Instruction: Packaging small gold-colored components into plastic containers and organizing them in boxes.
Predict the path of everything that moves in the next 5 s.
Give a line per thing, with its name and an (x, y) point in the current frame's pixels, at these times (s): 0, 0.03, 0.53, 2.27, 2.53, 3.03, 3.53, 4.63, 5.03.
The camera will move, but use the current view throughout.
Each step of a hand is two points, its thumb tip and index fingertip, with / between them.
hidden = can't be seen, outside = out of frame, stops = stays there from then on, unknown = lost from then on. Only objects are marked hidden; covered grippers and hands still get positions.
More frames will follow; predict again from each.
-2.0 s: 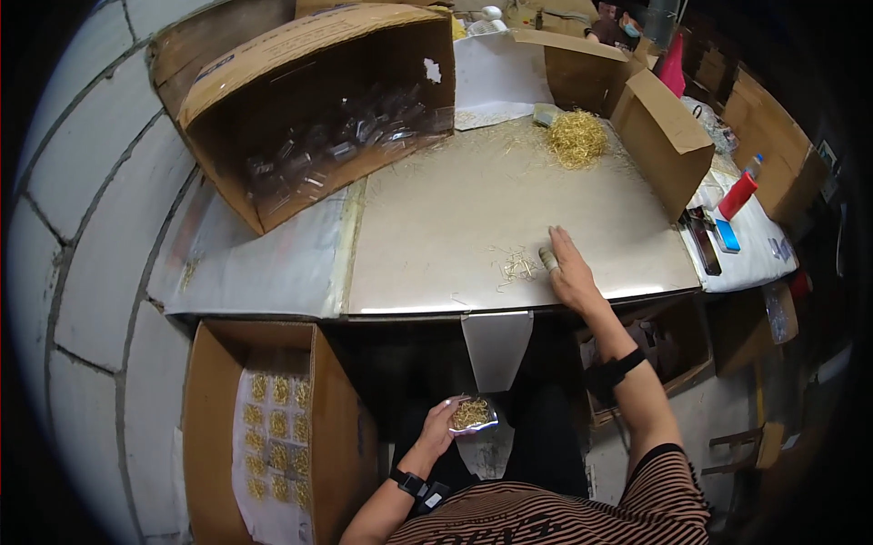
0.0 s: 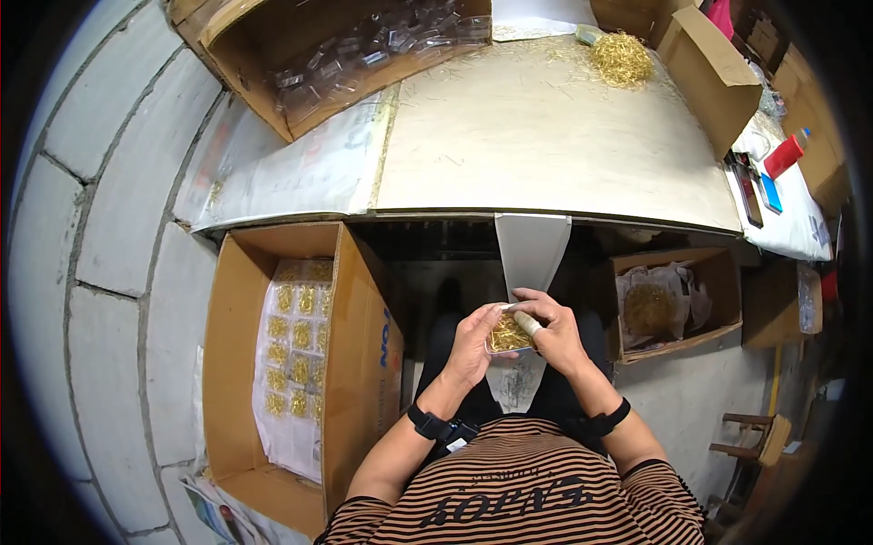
clear plastic container of gold pins: (509, 332) (509, 331) (513, 331) (350, 277) (296, 325) (295, 439) hidden hidden hidden
clear plastic container: hidden hidden hidden hidden hidden hidden hidden (448, 96) (460, 116)
left hand: (496, 309)/(510, 306) (494, 309)/(508, 305) (506, 316)/(511, 306) (323, 282)/(338, 259) (278, 317)/(287, 310) (273, 433)/(283, 429) (303, 472)/(305, 468) (432, 128)/(431, 119) (435, 132)/(423, 117)
right hand: (522, 315)/(514, 308) (522, 318)/(513, 310) (521, 325)/(516, 293) (471, 282)/(455, 248) (479, 283)/(456, 261) (474, 275)/(450, 260) (484, 273)/(451, 254) (570, 125)/(567, 104) (567, 122)/(577, 104)

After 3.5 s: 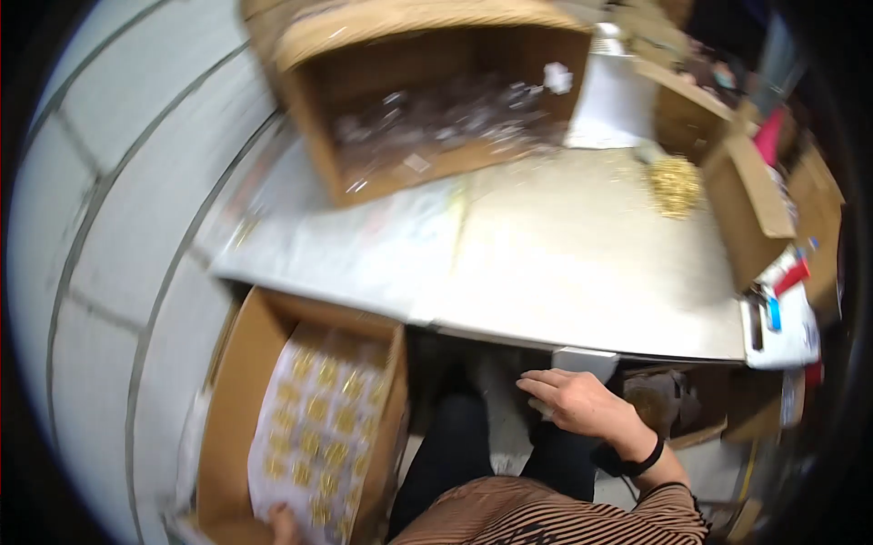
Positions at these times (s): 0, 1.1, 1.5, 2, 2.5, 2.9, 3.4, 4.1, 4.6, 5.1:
clear plastic container: hidden (547, 203) (550, 224) (525, 254) (524, 432) (552, 425) (542, 427) (530, 428) (536, 428) (543, 426)
left hand: (285, 512)/(287, 508) (528, 237)/(527, 225) (522, 235)/(514, 215) (512, 251)/(509, 246) (522, 412)/(530, 412) (542, 394)/(563, 402) (532, 400)/(549, 406) (528, 414)/(531, 412) (523, 414)/(538, 410) (530, 400)/(543, 405)
right hand: (553, 402)/(529, 380) (643, 258)/(642, 233) (641, 254)/(651, 234) (626, 282)/(629, 260) (591, 324)/(601, 294) (622, 416)/(621, 391) (569, 443)/(564, 420) (589, 274)/(594, 245) (544, 274)/(534, 247) (581, 337)/(579, 307)

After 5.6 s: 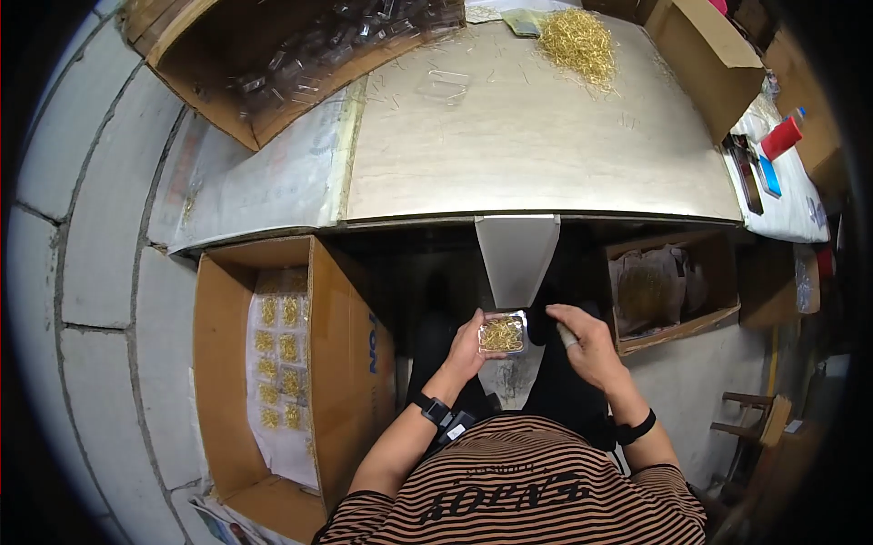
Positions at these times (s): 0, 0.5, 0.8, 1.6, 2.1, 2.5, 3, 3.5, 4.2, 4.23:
clear plastic container: (502, 334) (487, 338) (475, 334) (453, 317) (458, 321) (475, 325) (493, 340) (499, 334) (509, 340) (507, 343)
left hand: (479, 308)/(502, 315) (474, 317)/(486, 319) (467, 322)/(471, 318) (440, 307)/(449, 304) (434, 309)/(447, 308) (458, 303)/(478, 308) (471, 318)/(490, 324) (480, 311)/(500, 318) (490, 312)/(513, 320) (489, 313)/(512, 322)
right hand: (566, 333)/(552, 310) (506, 356)/(488, 328) (500, 270)/(477, 245) (449, 92)/(430, 74) (448, 84)/(457, 61) (509, 174)/(486, 147) (424, 176)/(409, 151) (556, 157)/(553, 132) (573, 322)/(564, 303) (567, 327)/(560, 307)

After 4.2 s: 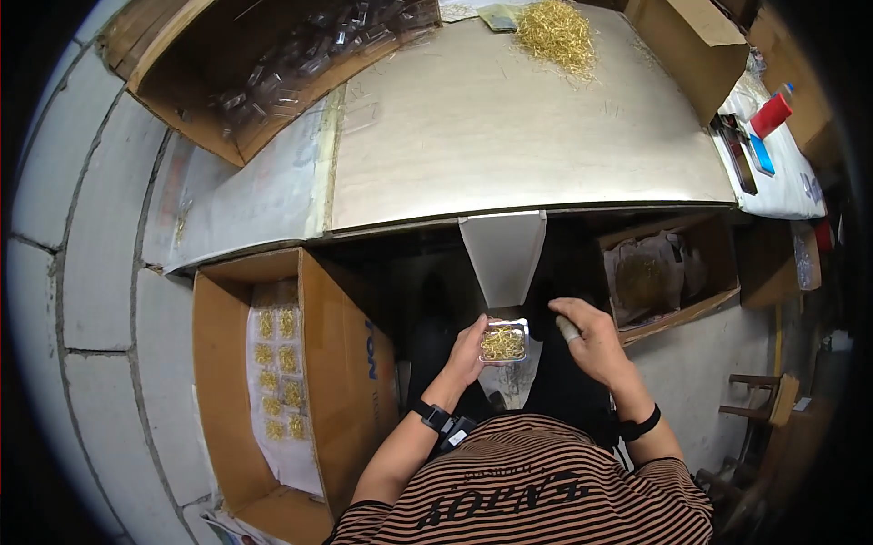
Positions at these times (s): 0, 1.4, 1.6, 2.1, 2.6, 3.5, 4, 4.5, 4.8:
clear plastic container: (503, 342) (495, 343) (483, 336) (484, 339) (464, 333) (454, 327) (446, 339) (443, 330) (436, 332)
left hand: (483, 313)/(507, 320) (466, 312)/(499, 316) (454, 310)/(487, 311) (469, 310)/(488, 310) (450, 315)/(460, 300) (429, 325)/(447, 301) (416, 315)/(441, 310) (408, 306)/(437, 299) (411, 308)/(437, 301)
right hand: (562, 323)/(553, 304) (501, 317)/(498, 314) (503, 329)/(496, 318) (497, 340)/(480, 321) (486, 348)/(461, 311) (466, 357)/(448, 327) (465, 341)/(440, 320) (452, 357)/(425, 329) (456, 356)/(436, 320)

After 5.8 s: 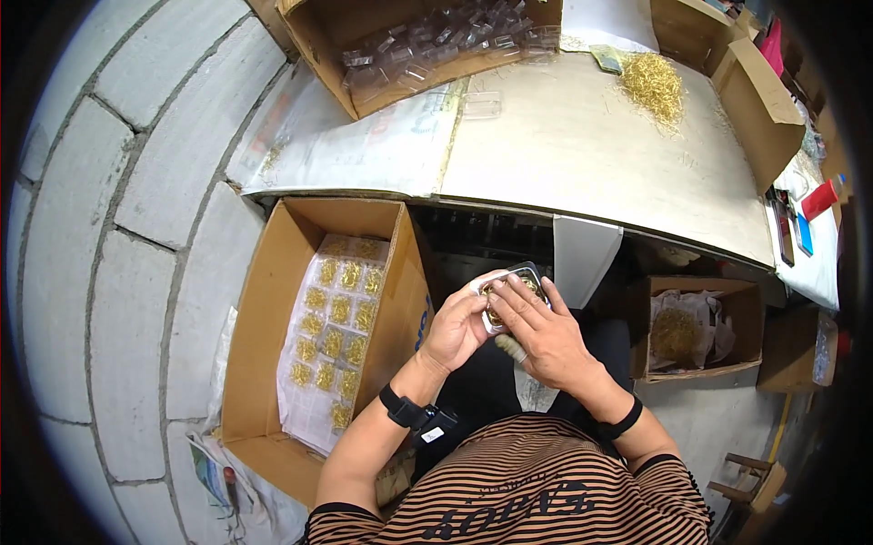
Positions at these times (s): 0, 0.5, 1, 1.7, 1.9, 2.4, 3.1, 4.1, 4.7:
clear plastic container: (510, 298) (498, 309) (500, 303) (503, 309) (506, 298) (391, 305) (301, 355) (462, 290) (515, 295)
left hand: (486, 296)/(506, 273) (473, 279)/(500, 283) (478, 283)/(498, 282) (481, 284)/(503, 280) (474, 281)/(500, 275) (386, 298)/(385, 284) (298, 377)/(294, 335) (441, 276)/(458, 271) (506, 276)/(518, 273)
right hand: (506, 338)/(496, 296) (507, 339)/(504, 292) (509, 337)/(511, 294) (507, 324)/(506, 281) (505, 340)/(499, 296) (555, 319)/(547, 294) (520, 339)/(500, 322) (479, 338)/(461, 306) (531, 335)/(523, 301)

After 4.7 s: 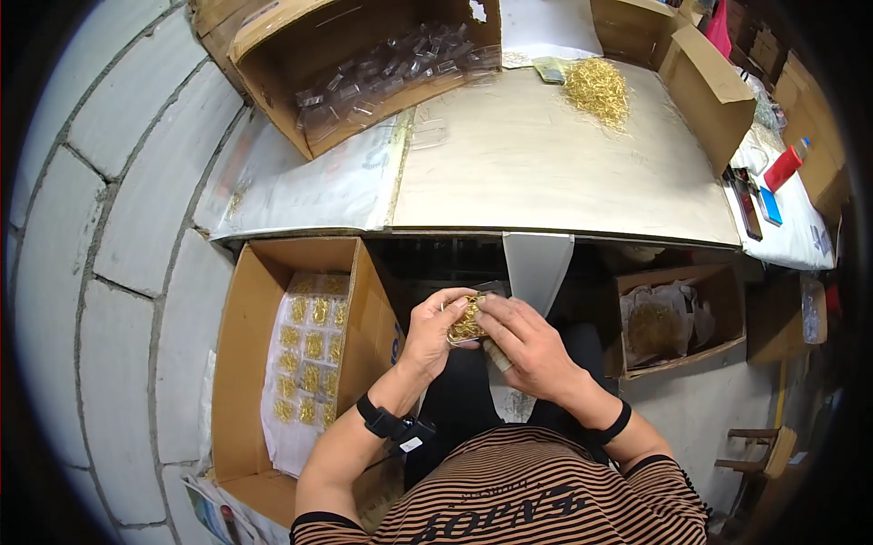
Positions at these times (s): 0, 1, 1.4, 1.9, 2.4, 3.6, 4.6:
clear plastic container: (472, 315) (482, 320) (482, 323) (487, 316) (493, 317) hidden hidden
left hand: (462, 297)/(474, 293) (464, 309)/(483, 298) (460, 298)/(486, 300) (463, 300)/(484, 296) (475, 303)/(493, 301) (359, 301)/(397, 284) (351, 490)/(355, 489)
right hand: (491, 351)/(479, 319) (491, 355)/(486, 321) (491, 354)/(485, 326) (480, 360)/(479, 342) (487, 346)/(484, 332) (367, 344)/(340, 282) (529, 309)/(515, 282)

